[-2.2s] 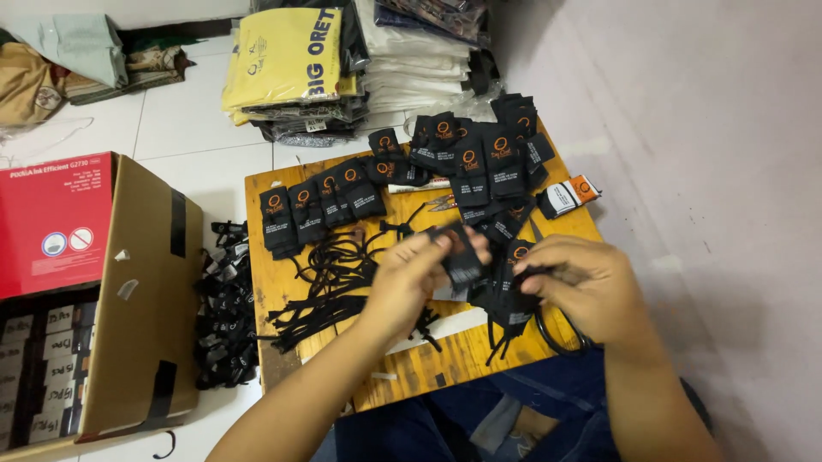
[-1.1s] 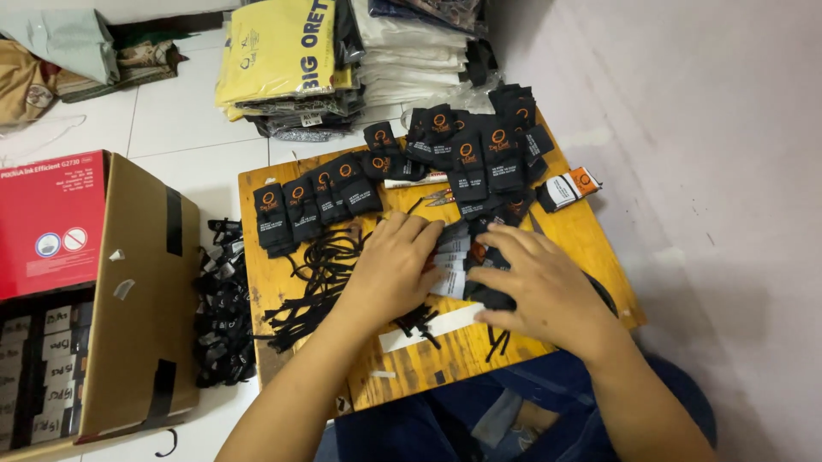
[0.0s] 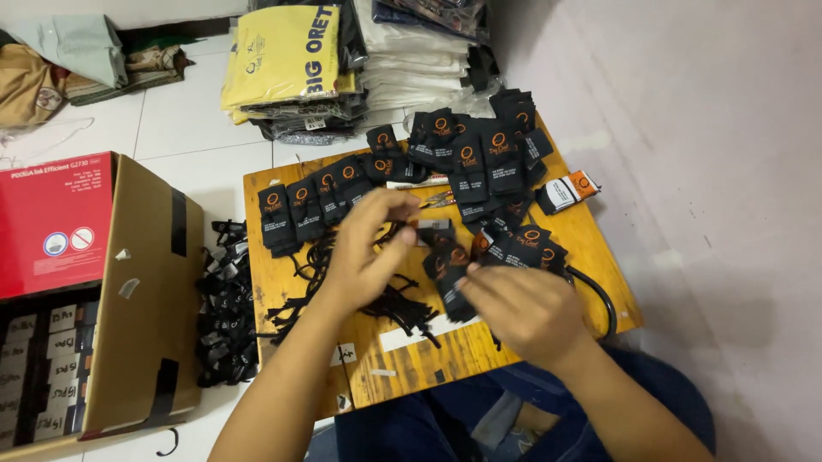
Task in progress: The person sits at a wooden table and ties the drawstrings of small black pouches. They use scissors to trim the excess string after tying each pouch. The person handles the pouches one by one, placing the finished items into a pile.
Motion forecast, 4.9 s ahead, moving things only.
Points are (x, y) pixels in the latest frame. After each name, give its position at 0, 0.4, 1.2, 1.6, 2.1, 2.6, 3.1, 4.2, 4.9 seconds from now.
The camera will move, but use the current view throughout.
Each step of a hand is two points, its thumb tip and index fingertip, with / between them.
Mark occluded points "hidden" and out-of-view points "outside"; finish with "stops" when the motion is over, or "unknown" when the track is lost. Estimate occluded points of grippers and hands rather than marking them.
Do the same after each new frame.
stack of black labels with orange logo: (434, 232) (433, 228) (426, 239) (391, 219) (416, 232) (448, 267) (441, 235) (500, 289) (499, 285)
left hand: (417, 240)/(426, 206) (414, 244)/(431, 226) (406, 238)/(424, 223) (387, 210)/(392, 214) (417, 227)/(420, 227) (456, 274)/(449, 268) (437, 235)/(453, 249) (490, 306)/(510, 296) (485, 286)/(502, 272)
right hand: (476, 296)/(461, 285) (461, 337)/(455, 315) (477, 332)/(468, 326) (476, 334)/(471, 331) (476, 340)/(472, 330) (468, 293)/(482, 227) (549, 256)/(521, 246) (496, 276)/(518, 215) (483, 302)/(500, 289)

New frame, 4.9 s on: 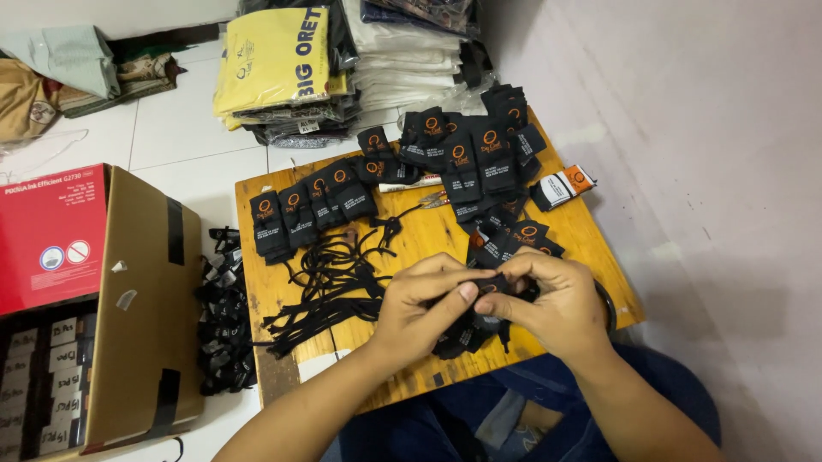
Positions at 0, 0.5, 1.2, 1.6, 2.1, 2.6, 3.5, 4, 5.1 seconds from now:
stack of black labels with orange logo: (489, 286) (456, 284) (394, 253) (410, 259) (428, 272) (448, 279) (446, 282) (447, 286) (404, 262)
black label with orange logo: hidden hidden (491, 296) (487, 294) (501, 272) hidden hidden hidden hidden
left hand: (474, 288)/(491, 273) (470, 305)/(491, 243) (366, 218)/(401, 226) (384, 228)/(429, 229) (402, 246)/(458, 241) (444, 283)/(488, 270) (452, 279)/(494, 270) (411, 271)/(495, 273) (407, 233)/(424, 226)
right hand: (474, 304)/(491, 289) (463, 304)/(462, 304) (472, 293)/(467, 284) (481, 298)/(479, 295) (514, 266)/(518, 270) (462, 293)/(462, 289) (464, 311)/(446, 294) (460, 312)/(445, 299) (479, 296)/(478, 284)

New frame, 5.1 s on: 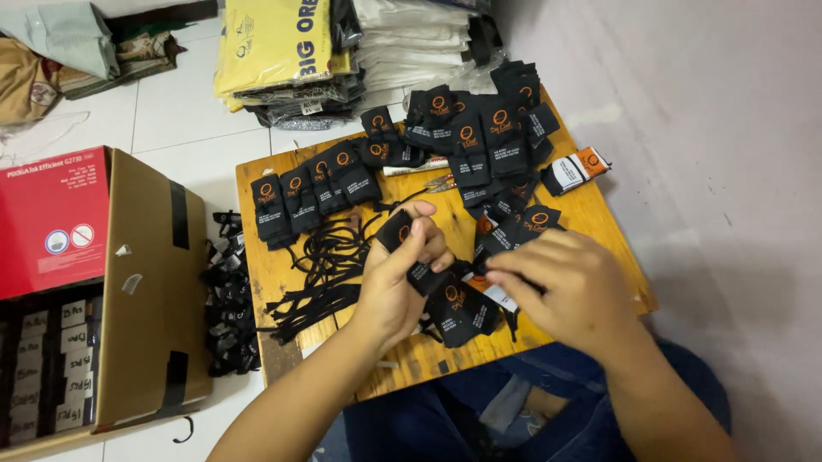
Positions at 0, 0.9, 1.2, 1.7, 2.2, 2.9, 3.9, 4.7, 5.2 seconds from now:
stack of black labels with orange logo: (410, 250) (459, 273) (461, 277) (455, 278) (434, 262) (411, 247) (451, 268) (450, 270) (413, 252)
black label with orange logo: (495, 282) (467, 267) hidden hidden hidden hidden hidden hidden hidden
left hand: (413, 220)/(431, 212) (416, 267)/(487, 242) (461, 299)/(491, 244) (471, 278)/(494, 244) (416, 230)/(455, 214) (394, 207)/(428, 193) (399, 230)/(484, 239) (432, 226)/(481, 235) (398, 208)/(436, 211)
right hand: (487, 286)/(487, 273) (488, 270)/(479, 261) (475, 290)/(473, 270) (474, 282)/(475, 280) (483, 272)/(450, 260) (484, 341)/(476, 310) (459, 293)/(465, 310) (457, 298)/(476, 306) (456, 320)/(457, 303)

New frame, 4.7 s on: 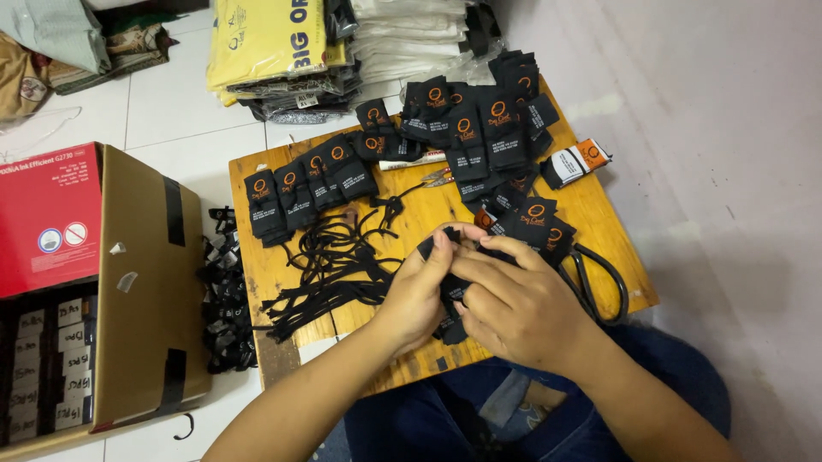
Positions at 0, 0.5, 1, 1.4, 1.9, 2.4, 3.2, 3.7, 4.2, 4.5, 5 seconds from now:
stack of black labels with orange logo: (447, 267) (409, 249) (411, 247) (428, 259) (444, 273) (448, 272) (406, 250) (411, 246) (427, 258) (450, 271) (450, 273)
black label with orange logo: hidden hidden (477, 306) (540, 263) (444, 270) hidden hidden hidden hidden hidden hidden
black label with orange logo: hidden hidden hidden hidden hidden hidden hidden (467, 296) (521, 237) (518, 261) (443, 305)
left hand: (428, 223)/(479, 230) (394, 204)/(432, 207) (386, 199)/(429, 203) (390, 206)/(448, 224) (419, 223)/(487, 241) (455, 248)/(484, 241) (400, 204)/(423, 209) (363, 197)/(423, 210) (386, 204)/(448, 223) (420, 219)/(481, 247) (425, 222)/(475, 253)
right hand: (454, 296)/(474, 304) (453, 318)/(455, 301) (483, 298)/(478, 303) (513, 257)/(527, 262) (461, 296)/(454, 294) (473, 281)/(461, 286) (454, 326)/(456, 303) (481, 304)/(475, 306) (530, 243)/(531, 236) (541, 281)/(537, 267) (467, 315)/(447, 313)

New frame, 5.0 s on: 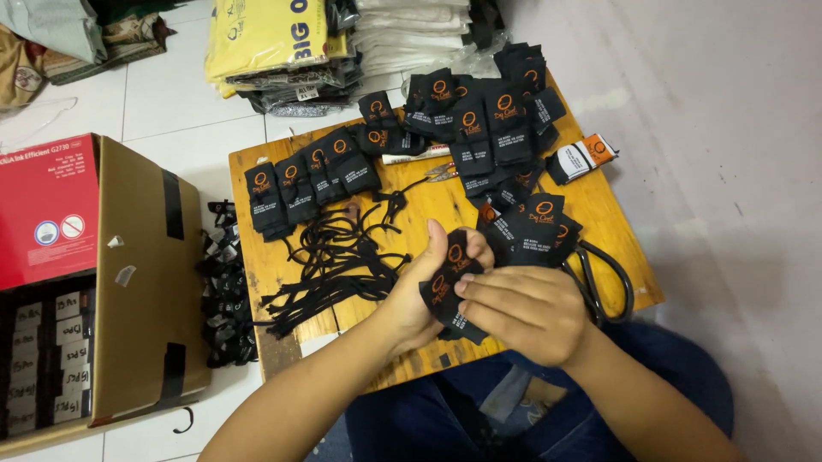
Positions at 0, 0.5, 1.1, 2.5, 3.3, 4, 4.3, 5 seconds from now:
stack of black labels with orange logo: (456, 269) (456, 265) (440, 261) (442, 260) (429, 259) (433, 257) (431, 254) (418, 247)
black label with orange logo: (450, 303) (552, 272) hidden hidden hidden hidden hidden hidden
left hand: (430, 218)/(480, 249) (432, 213)/(481, 235) (439, 214)/(476, 223) (445, 223)/(464, 234) (425, 212)/(460, 208) (424, 209)/(454, 212) (422, 206)/(456, 208) (389, 197)/(422, 213)
right hand: (475, 313)/(454, 311) (526, 266)/(541, 267) (440, 319)/(447, 291) (441, 304)/(466, 275) (457, 287)/(460, 282) (465, 272)/(463, 281) (466, 274)/(451, 282) (497, 299)/(493, 306)

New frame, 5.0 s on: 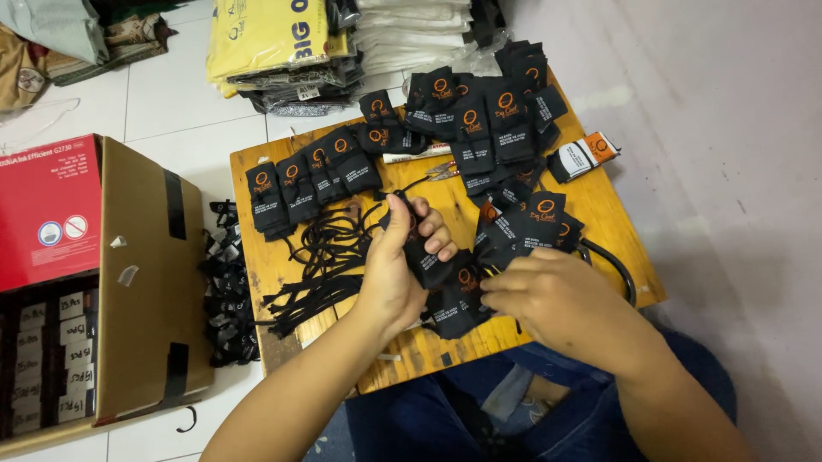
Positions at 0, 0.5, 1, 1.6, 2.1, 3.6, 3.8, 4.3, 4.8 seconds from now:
stack of black labels with orange logo: (417, 245) (426, 250) (450, 267) (447, 264) (430, 250) (442, 262) (445, 263) (498, 258) (501, 250)
black label with orange logo: (470, 287) (506, 272) (462, 251) hidden hidden hidden hidden hidden hidden
left hand: (388, 195)/(422, 211) (384, 199)/(432, 215) (425, 225)/(483, 229) (442, 217)/(475, 227) (407, 202)/(442, 209) (438, 214)/(470, 223) (440, 217)/(478, 223) (500, 275)/(522, 256) (497, 271)/(522, 260)
right hand: (497, 297)/(494, 304) (512, 277)/(510, 278) (473, 260)/(474, 279) (464, 273)/(472, 289) (456, 282)/(456, 277) (435, 313)/(465, 298) (458, 304)/(482, 290) (515, 252)/(514, 246) (519, 236)/(525, 225)

